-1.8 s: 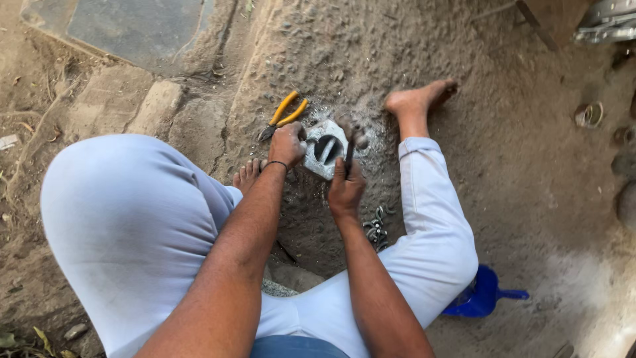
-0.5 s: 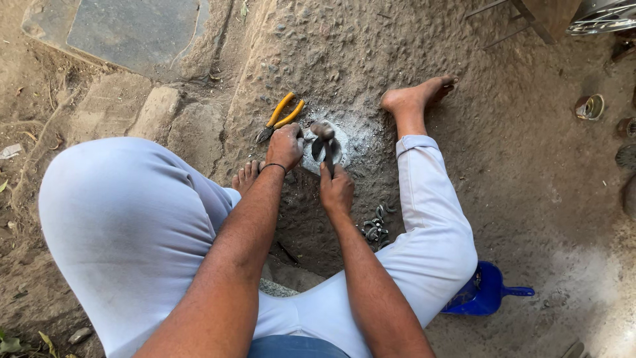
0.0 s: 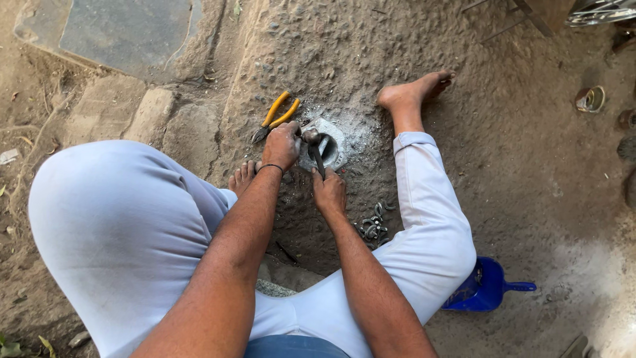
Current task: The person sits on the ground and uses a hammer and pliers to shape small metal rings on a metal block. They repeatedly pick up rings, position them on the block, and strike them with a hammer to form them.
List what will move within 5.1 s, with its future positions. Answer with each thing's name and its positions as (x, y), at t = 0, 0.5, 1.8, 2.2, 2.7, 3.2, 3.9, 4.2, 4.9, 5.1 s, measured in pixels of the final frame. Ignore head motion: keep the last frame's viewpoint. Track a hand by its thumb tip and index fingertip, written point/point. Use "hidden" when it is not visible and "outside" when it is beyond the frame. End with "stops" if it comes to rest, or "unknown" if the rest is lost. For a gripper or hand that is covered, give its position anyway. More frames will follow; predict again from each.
ball-peen hammer with dark handle: (317, 156) (319, 159) (327, 148) (323, 158) (290, 196) (302, 176) stops
small metal ring piece: hidden hidden (304, 131) (303, 137) (310, 127) (328, 149) (328, 158) (331, 154) hidden hidden
left hand: (302, 138)/(298, 129) (301, 139)/(298, 132) (298, 137)/(299, 130) (298, 136)/(300, 129) (306, 126)/(306, 127) (324, 146)/(323, 147) (339, 86)/(339, 75) (296, 98)/(302, 95) (326, 112)/(324, 112) (327, 100)/(329, 102)
right hand: (314, 169)/(321, 178) (317, 169)/(319, 181) (321, 160)/(323, 175) (316, 168)/(321, 185) (293, 205)/(302, 200) (334, 151)/(335, 148) (325, 161)/(329, 157) (325, 163)/(329, 160) (326, 125)/(328, 122) (316, 114)/(318, 107)

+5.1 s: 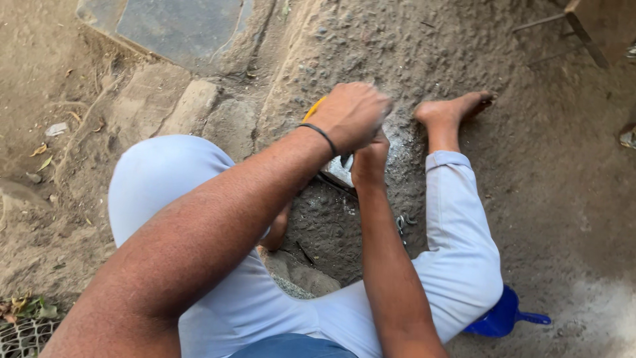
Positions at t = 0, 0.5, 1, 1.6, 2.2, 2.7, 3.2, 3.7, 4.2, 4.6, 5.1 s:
yellow-handled pliers: (315, 107) (316, 105) (343, 129) (374, 196) (401, 166) (401, 167) (391, 166) (380, 178) (386, 201) (392, 217) (386, 195)
small metal ring piece: hidden hidden hidden (389, 96) (392, 125) (390, 124) (380, 122) (372, 124) (367, 126) (376, 131) (381, 123)
left hand: (371, 116)/(373, 117) (383, 73)/(387, 73) (374, 53)/(391, 52) (386, 99)/(392, 96) (387, 129)/(392, 120) (384, 132)/(389, 123) (374, 123)/(363, 122) (367, 116)/(353, 116) (365, 108)/(357, 110) (367, 113)/(363, 117) (377, 118)/(375, 118)
right hand: (355, 125)/(357, 118) (303, 144)/(314, 119) (337, 134)/(350, 133) (351, 186)/(342, 193) (373, 170)/(374, 172) (375, 170)/(376, 179) (368, 172)/(361, 187) (364, 177)/(354, 188) (373, 197)/(367, 207) (382, 213)/(377, 226) (370, 194)/(362, 198)

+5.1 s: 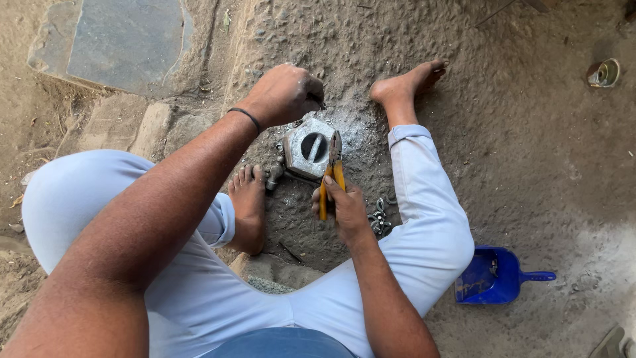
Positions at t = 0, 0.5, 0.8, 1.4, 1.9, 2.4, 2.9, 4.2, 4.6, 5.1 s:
ball-peen hammer with dark handle: (297, 178) (297, 178) (297, 178) (297, 178) (297, 178) (297, 178) (302, 181) (336, 152) (344, 141) (347, 134)
yellow-handled pliers: (333, 173) (333, 165) (331, 166) (325, 168) (334, 168) (281, 171) (269, 134) (275, 121) stops
small metal ring piece: (323, 106) (320, 120) (318, 120) (311, 126) stops
left hand: (317, 102)/(316, 103) (313, 110)/(315, 112) (312, 111)/(312, 113) (304, 111)/(301, 118) (319, 112)/(304, 119) (297, 153)/(291, 150) (280, 134)/(277, 131) (283, 123)/(276, 121) (283, 127)/(277, 124) (281, 129)/(278, 123)
right hand: (327, 178)/(322, 183) (323, 174)/(331, 178) (321, 175)/(330, 181) (315, 178)/(327, 189) (326, 169)/(321, 181) (290, 186)/(292, 186) (296, 201)/(317, 180) (336, 167)/(335, 180) (340, 156)/(342, 165) (340, 152)/(340, 160)

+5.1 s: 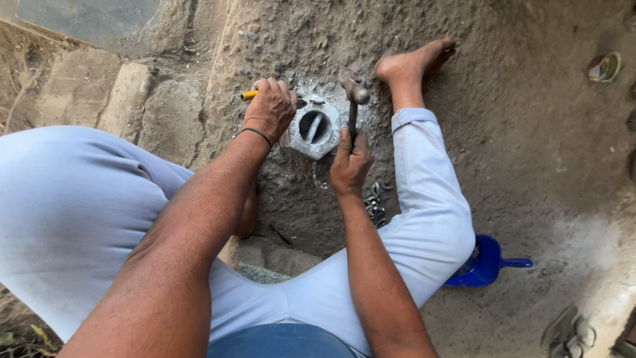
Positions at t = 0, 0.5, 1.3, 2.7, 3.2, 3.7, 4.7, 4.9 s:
ball-peen hammer with dark handle: (353, 115) (354, 110) (341, 119) (330, 117) (328, 123) (328, 125) (299, 192) (299, 192)
yellow-handled pliers: (272, 98) (272, 101) (269, 106) (268, 96) (268, 99) (264, 113) (283, 119) (283, 110)
small metal ring piece: (315, 101) (316, 103) (318, 104) (313, 100) hidden hidden (346, 139) (344, 135)
left hand: (278, 103)/(274, 96) (283, 102)/(275, 98) (278, 108)/(272, 113) (277, 98)/(270, 99) (277, 103)/(270, 101) (272, 117)/(268, 118) (296, 126)/(291, 122) (300, 119)/(288, 117)
right hand: (343, 134)/(341, 142) (342, 129)/(338, 137) (333, 130)/(330, 146) (325, 131)/(323, 145) (323, 135)/(321, 149) (324, 135)/(324, 150) (368, 123)/(348, 136) (349, 127)/(344, 134)

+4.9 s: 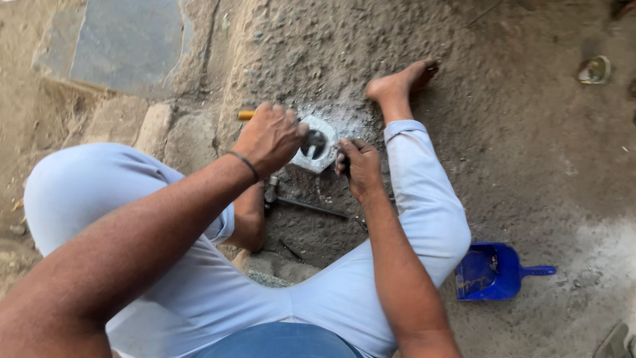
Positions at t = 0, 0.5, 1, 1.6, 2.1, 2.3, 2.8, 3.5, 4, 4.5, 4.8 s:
yellow-handled pliers: (279, 126) (278, 120) (275, 124) (275, 127) (277, 129) (276, 129) (277, 128) (275, 124) (271, 125) (272, 124) (269, 118)
small metal ring piece: (337, 146) (339, 139) (330, 142) (319, 142) (315, 151) (312, 148) (313, 146) (321, 146) (324, 149) (320, 151) (317, 150)
left hand: (294, 133)/(284, 132) (292, 121)/(281, 128) (287, 126)/(277, 132) (284, 133)/(271, 134) (285, 142)/(272, 138) (283, 143)/(269, 137) (286, 140)/(274, 136) (287, 131)/(272, 136) (283, 130)/(270, 139) (280, 130)/(270, 138) (275, 121)/(266, 130)
right hand: (341, 139)/(337, 145) (347, 133)/(347, 134) (339, 136)/(340, 140) (323, 144)/(323, 137) (316, 157)/(318, 150) (314, 156)/(316, 149) (314, 154)/(315, 147) (320, 152)/(323, 142) (320, 151)/(331, 149) (316, 155)/(327, 153) (312, 155)/(323, 152)

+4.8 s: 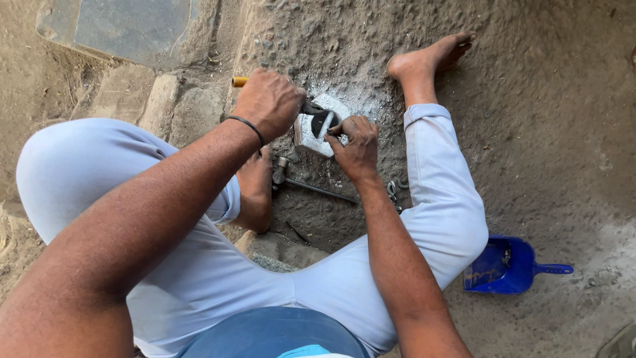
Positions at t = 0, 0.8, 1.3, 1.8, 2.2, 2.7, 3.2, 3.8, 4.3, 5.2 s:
yellow-handled pliers: (279, 96) (234, 14) (281, 56) (281, 61) (275, 71) (301, 57) (291, 50) (274, 61) (238, 72) (232, 112)
small metal ring piece: (329, 133) (337, 125) (343, 120) (346, 117) hidden hidden hidden hidden (388, 281) hidden
left hand: (286, 100)/(275, 110) (246, 16)/(262, 16) (278, 58)/(283, 60) (279, 67)/(284, 67) (291, 82)/(291, 74) (307, 67)/(308, 66) (298, 58)/(298, 60) (281, 65)/(278, 69) (238, 88)/(233, 72) (228, 121)/(227, 115)
right hand: (324, 138)/(335, 136) (343, 133)/(344, 131) (343, 126)/(346, 117) (347, 119)/(346, 114) (343, 133)/(350, 136) (339, 139)/(345, 134) (412, 27)/(417, 18) (384, 11)/(389, 9) (390, 285)/(391, 287) (361, 262)/(364, 262)

